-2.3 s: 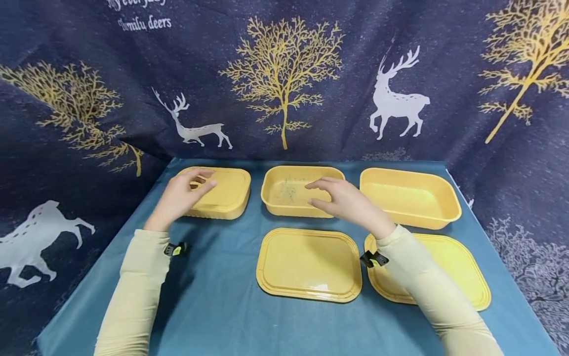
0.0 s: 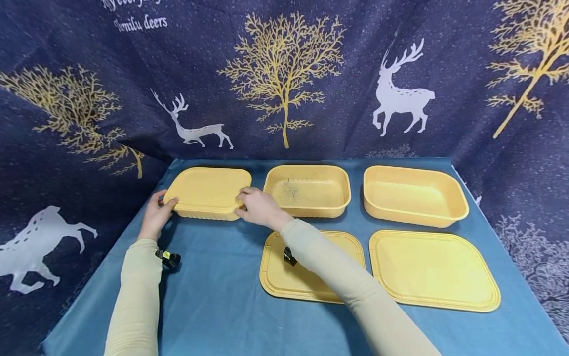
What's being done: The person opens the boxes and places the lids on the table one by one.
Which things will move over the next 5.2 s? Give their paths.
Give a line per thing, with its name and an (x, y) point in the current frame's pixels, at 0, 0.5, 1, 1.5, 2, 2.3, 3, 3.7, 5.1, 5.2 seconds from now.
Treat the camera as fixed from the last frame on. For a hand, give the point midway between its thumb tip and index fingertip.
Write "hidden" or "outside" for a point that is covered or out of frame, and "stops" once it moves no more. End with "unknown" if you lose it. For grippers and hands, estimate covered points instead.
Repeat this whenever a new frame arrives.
left hand: (167, 194) (168, 194) (169, 197) (168, 197) (167, 195) (166, 194) (166, 193) (179, 205) stops
right hand: (233, 206) (234, 205) (238, 197) (239, 192) (237, 190) (236, 190) (236, 189) (236, 189) (217, 194) (215, 195)

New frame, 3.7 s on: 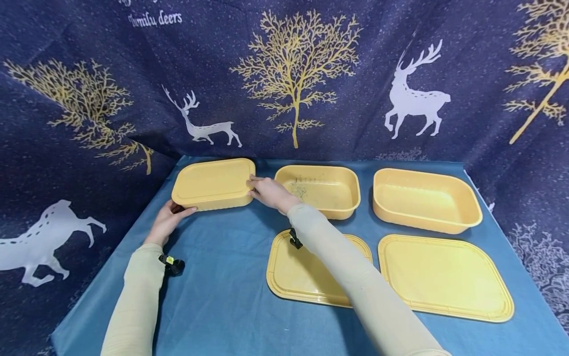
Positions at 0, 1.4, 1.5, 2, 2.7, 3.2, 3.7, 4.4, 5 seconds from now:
right hand: (245, 188) (225, 193) (224, 194) (216, 197) (216, 198) (215, 198) (214, 198) (212, 196) (211, 194)

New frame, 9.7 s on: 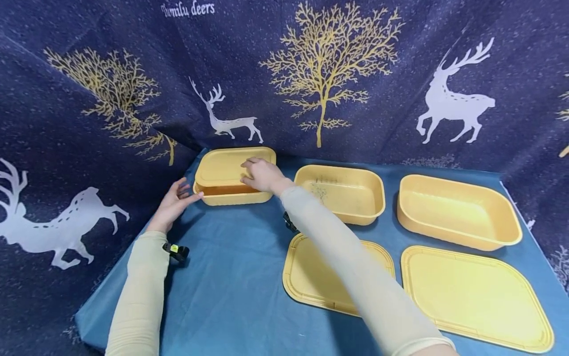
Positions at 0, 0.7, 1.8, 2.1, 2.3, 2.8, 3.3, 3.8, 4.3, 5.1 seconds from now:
yellow plastic lid: (235, 166) (236, 166) (237, 166) (237, 165) (236, 165) (236, 164) (235, 162) (232, 160) (227, 150) (212, 167)
left hand: (192, 185) (206, 178) (214, 178) (212, 178) (210, 176) (207, 173) (209, 169) (204, 162) (195, 150) (171, 148)
right hand: (239, 173) (246, 177) (249, 181) (251, 178) (250, 176) (251, 170) (253, 167) (252, 161) (250, 149) (246, 152)

